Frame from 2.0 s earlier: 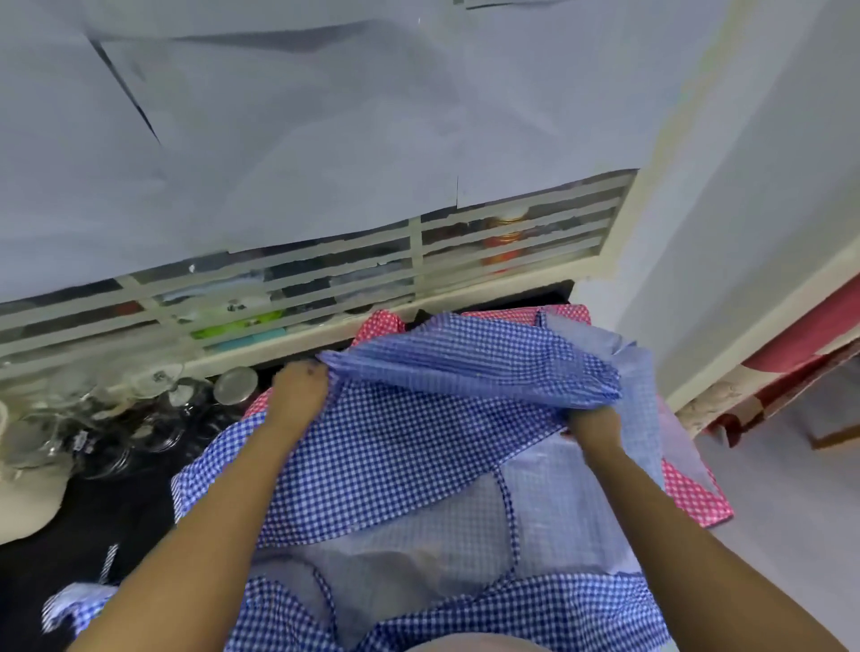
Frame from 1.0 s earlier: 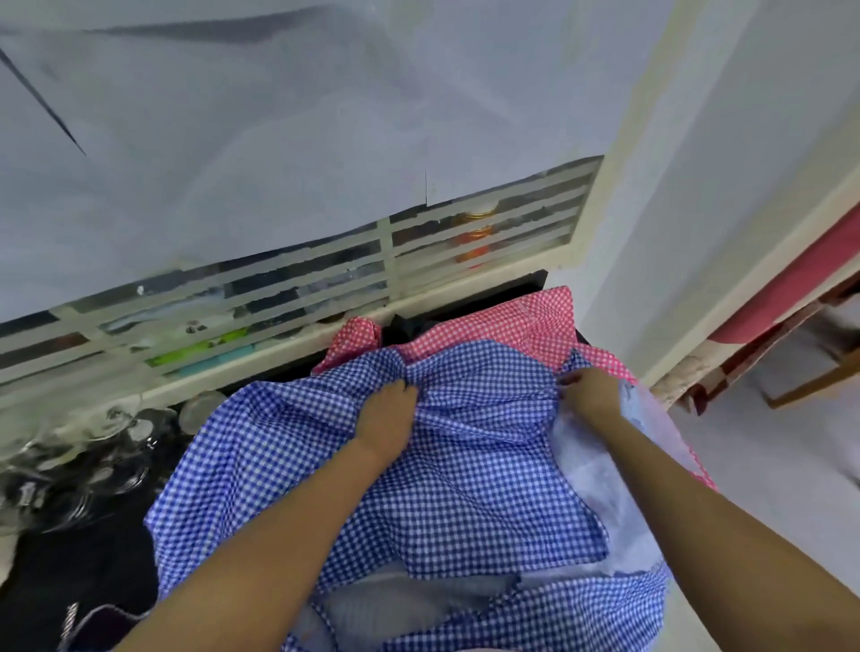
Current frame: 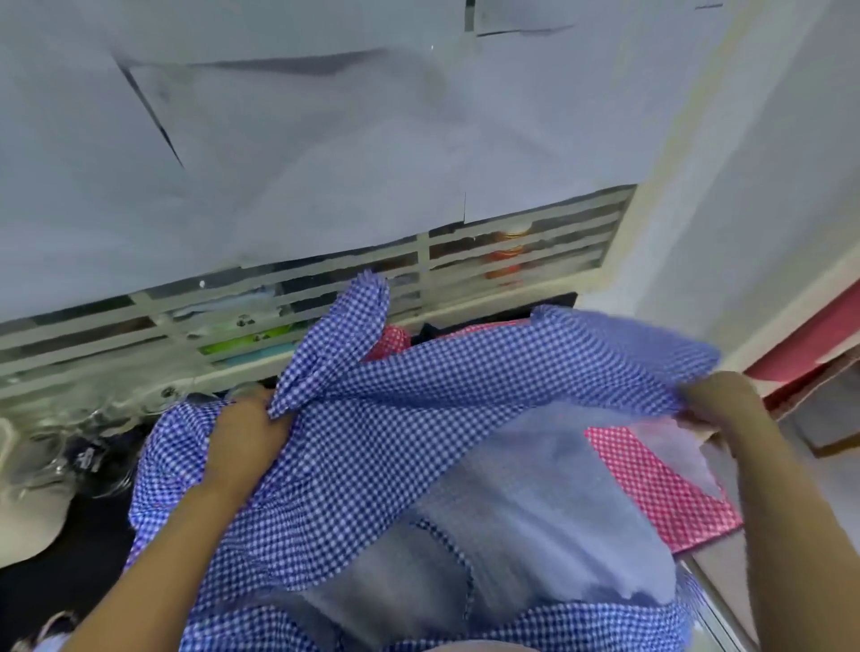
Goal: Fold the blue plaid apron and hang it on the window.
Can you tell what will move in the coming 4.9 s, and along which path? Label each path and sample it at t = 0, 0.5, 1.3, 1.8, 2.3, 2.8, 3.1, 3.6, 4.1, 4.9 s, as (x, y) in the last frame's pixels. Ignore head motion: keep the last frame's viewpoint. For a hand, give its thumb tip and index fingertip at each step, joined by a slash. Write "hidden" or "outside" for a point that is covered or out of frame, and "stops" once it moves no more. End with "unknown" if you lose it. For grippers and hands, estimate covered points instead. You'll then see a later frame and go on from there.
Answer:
blue plaid apron with bear patch: (410, 484) (403, 496) (412, 473) (396, 495) (399, 520) (405, 525) (414, 538) (422, 543) (395, 515) (385, 480)
left hand: (292, 400)/(282, 420) (291, 424)/(295, 417) (338, 368)/(325, 333) (482, 637)/(492, 504) (451, 649)/(415, 622) outside outside (347, 546)/(349, 558) (371, 506)/(371, 483) (552, 588)/(502, 511)
right hand: (680, 384)/(682, 398) (528, 370)/(488, 341) (623, 293)/(627, 286) outside/(532, 576) outside/(530, 585) (544, 636)/(522, 569) (507, 631)/(481, 602) outside (640, 457)/(647, 454) (647, 637)/(687, 621)

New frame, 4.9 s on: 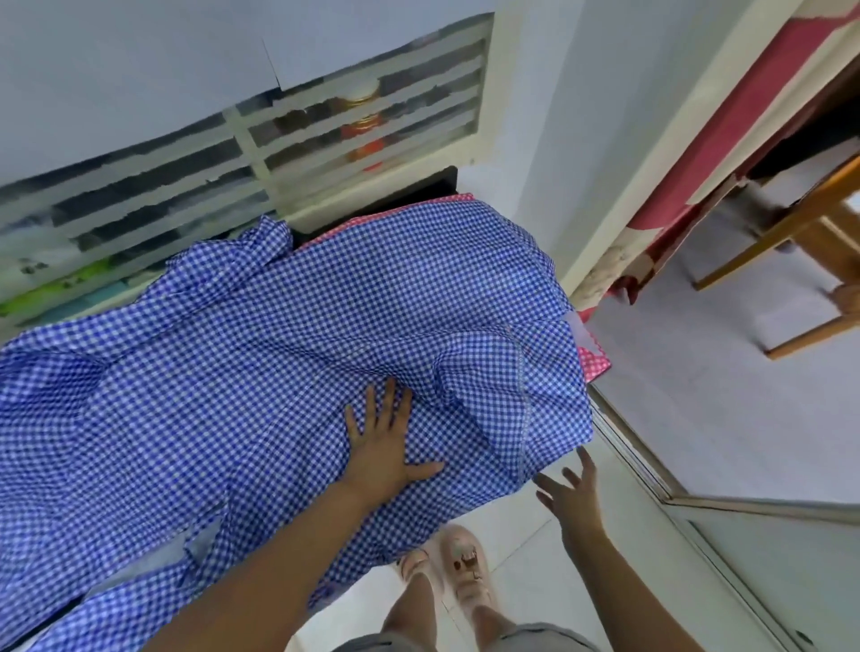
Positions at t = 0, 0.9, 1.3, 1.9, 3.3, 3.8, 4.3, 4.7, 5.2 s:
blue plaid apron with bear patch: (275, 403) (280, 423) (288, 404) (329, 414) (247, 431) (258, 416) (264, 395) (274, 388) (227, 425)
left hand: (445, 458)/(403, 403) (419, 497)/(380, 398) (422, 514)/(426, 412) (335, 497)/(344, 425) outside outside (253, 647)/(282, 633) (272, 614)/(280, 637) outside
right hand: (533, 473)/(568, 451) (685, 318)/(685, 380) (683, 323)/(694, 317) (380, 438)/(387, 379) (277, 440)/(286, 439) (270, 453)/(285, 448) (253, 444)/(256, 428) (301, 488)/(242, 493) (323, 488)/(236, 494)

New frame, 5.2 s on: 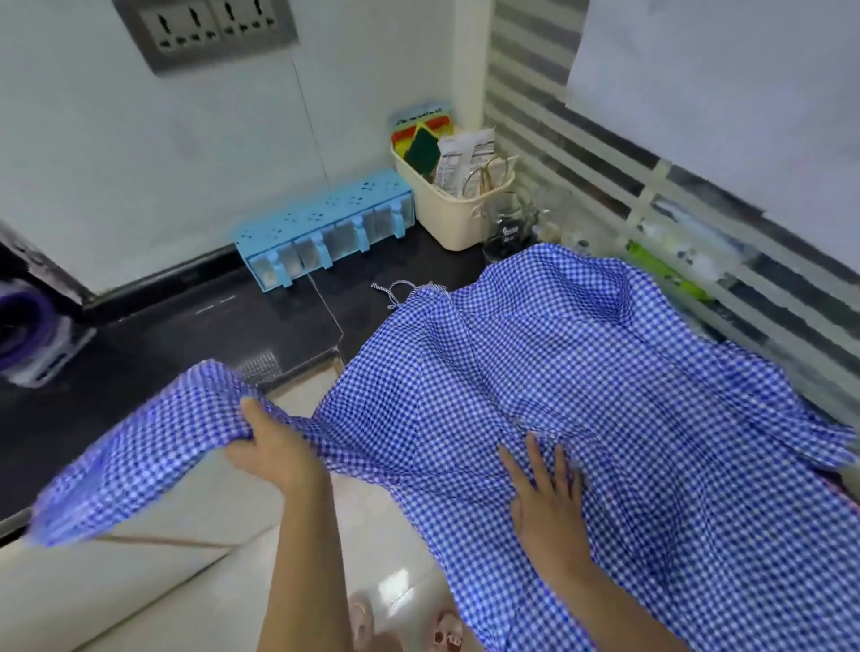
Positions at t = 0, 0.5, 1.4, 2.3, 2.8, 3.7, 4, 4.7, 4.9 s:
blue plaid apron with bear patch: (585, 437) (595, 453) (632, 447) (614, 473) (591, 495) (583, 543) (582, 541) (634, 561) (631, 559)
left hand: (245, 405)/(249, 407) (474, 423)/(468, 387) (574, 379)/(543, 388) (464, 308)/(484, 321) (422, 376)/(414, 386) (469, 504)/(487, 420) (509, 505)/(532, 442) outside/(703, 623) outside/(707, 605)
right hand: (514, 526)/(508, 444) (551, 436)/(546, 433) (807, 255)/(787, 243) (564, 356)/(546, 382) (513, 413)/(526, 430) outside outside outside outside

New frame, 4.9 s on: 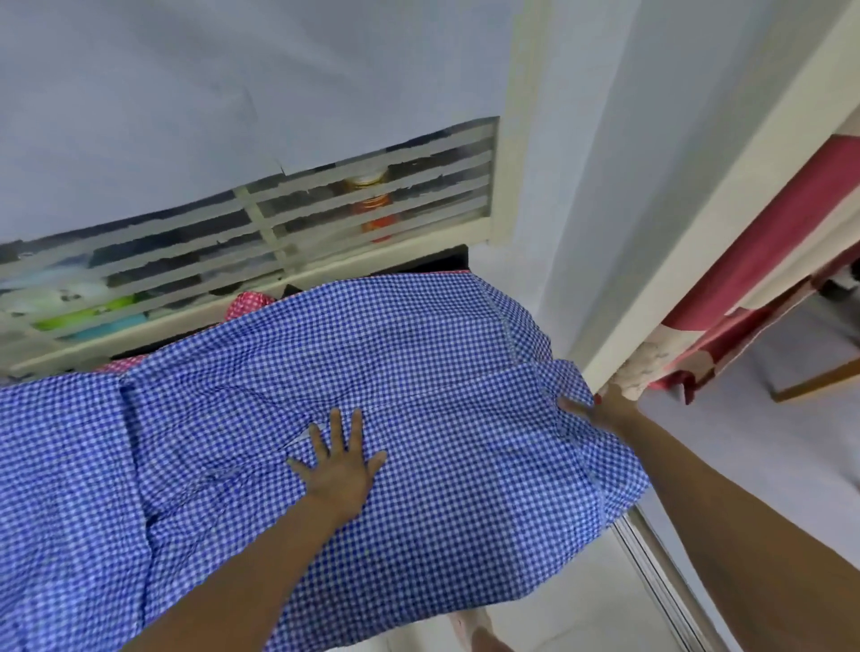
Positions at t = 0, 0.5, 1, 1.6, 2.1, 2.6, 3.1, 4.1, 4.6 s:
blue plaid apron with bear patch: (302, 457) (298, 463) (308, 429) (328, 423) (334, 417) (286, 438) (222, 501) (151, 555) (168, 527)
left hand: (382, 452)/(353, 413) (375, 454)/(346, 409) (431, 461)/(401, 398) (448, 445)/(423, 387) (503, 425)/(484, 390) (447, 381)/(456, 393) (405, 398)/(412, 394) (15, 635)/outside (41, 574)/(25, 584)
right hand: (546, 407)/(601, 397) (525, 370)/(540, 373) (553, 343)/(557, 344) (561, 379)/(582, 387) (548, 350)/(546, 333) (400, 471)/(412, 404) (450, 365)/(455, 378) (57, 514)/(41, 450) (121, 507)/(98, 478)

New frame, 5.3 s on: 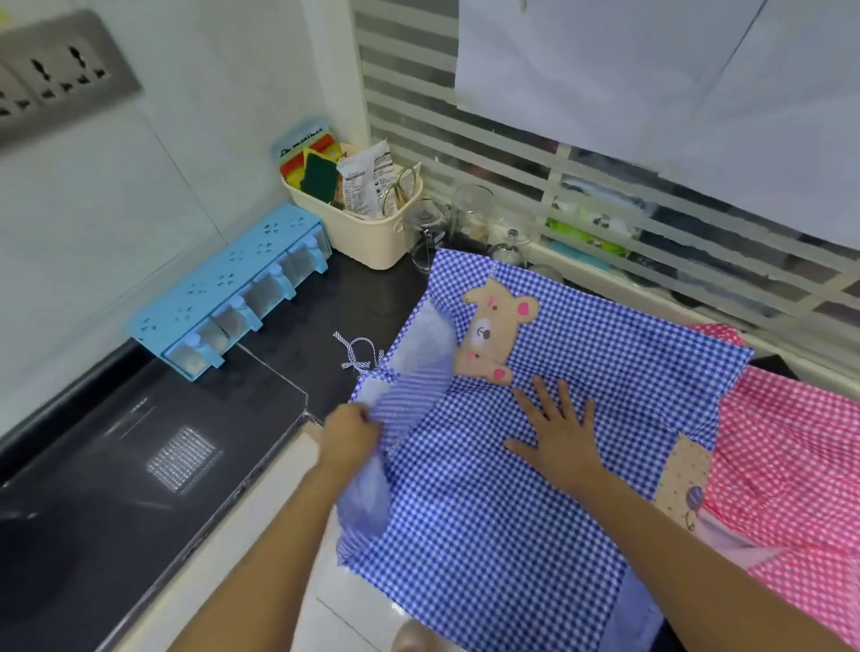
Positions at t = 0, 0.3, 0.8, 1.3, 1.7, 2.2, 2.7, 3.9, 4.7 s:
blue plaid apron with bear patch: (531, 444) (522, 454) (526, 458) (542, 452) (552, 453) (571, 462) (575, 465) (580, 471) (655, 459)
left hand: (366, 426)/(370, 436) (338, 417)/(343, 382) (478, 488)/(428, 424) (524, 496)/(511, 455) (611, 580)/(543, 524) outside outside (669, 643)/(633, 564) (617, 532)/(603, 517)
right hand: (512, 437)/(528, 382) (521, 444)/(544, 392) (622, 430)/(663, 393) (671, 354)/(681, 339) (704, 383)/(712, 351) (680, 456)/(675, 431) (702, 445)/(713, 416) (725, 404)/(705, 405) outside/(855, 418)

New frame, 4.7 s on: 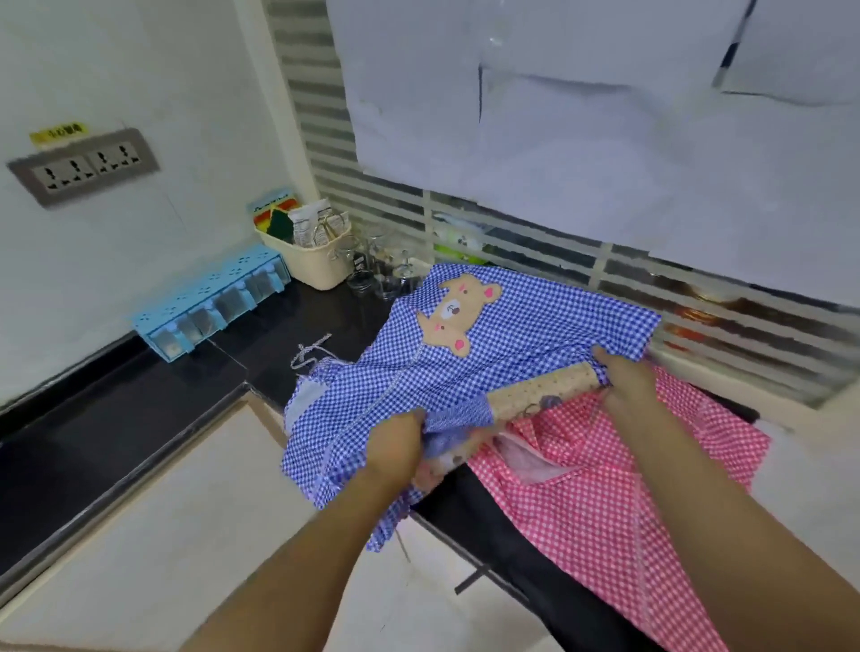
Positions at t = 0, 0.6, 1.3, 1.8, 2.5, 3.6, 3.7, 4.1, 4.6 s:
blue plaid apron with bear patch: (450, 376) (479, 386) (579, 418) (507, 518) (523, 469) (538, 471) (538, 471) (510, 453) (516, 456)
left hand: (421, 426)/(418, 421) (435, 304)/(428, 288) (374, 415)/(398, 398) (342, 510)/(346, 493) (432, 324)/(438, 324) (426, 362)/(433, 376) (428, 368)/(436, 378) (491, 414)/(479, 368) (558, 489)/(549, 427)
right hand: (589, 350)/(591, 346) (705, 371)/(712, 378) (722, 618)/(732, 524) outside (710, 471)/(692, 462) (579, 456)/(611, 440) (581, 480)/(614, 465) (650, 567)/(720, 595) (672, 552)/(704, 590)

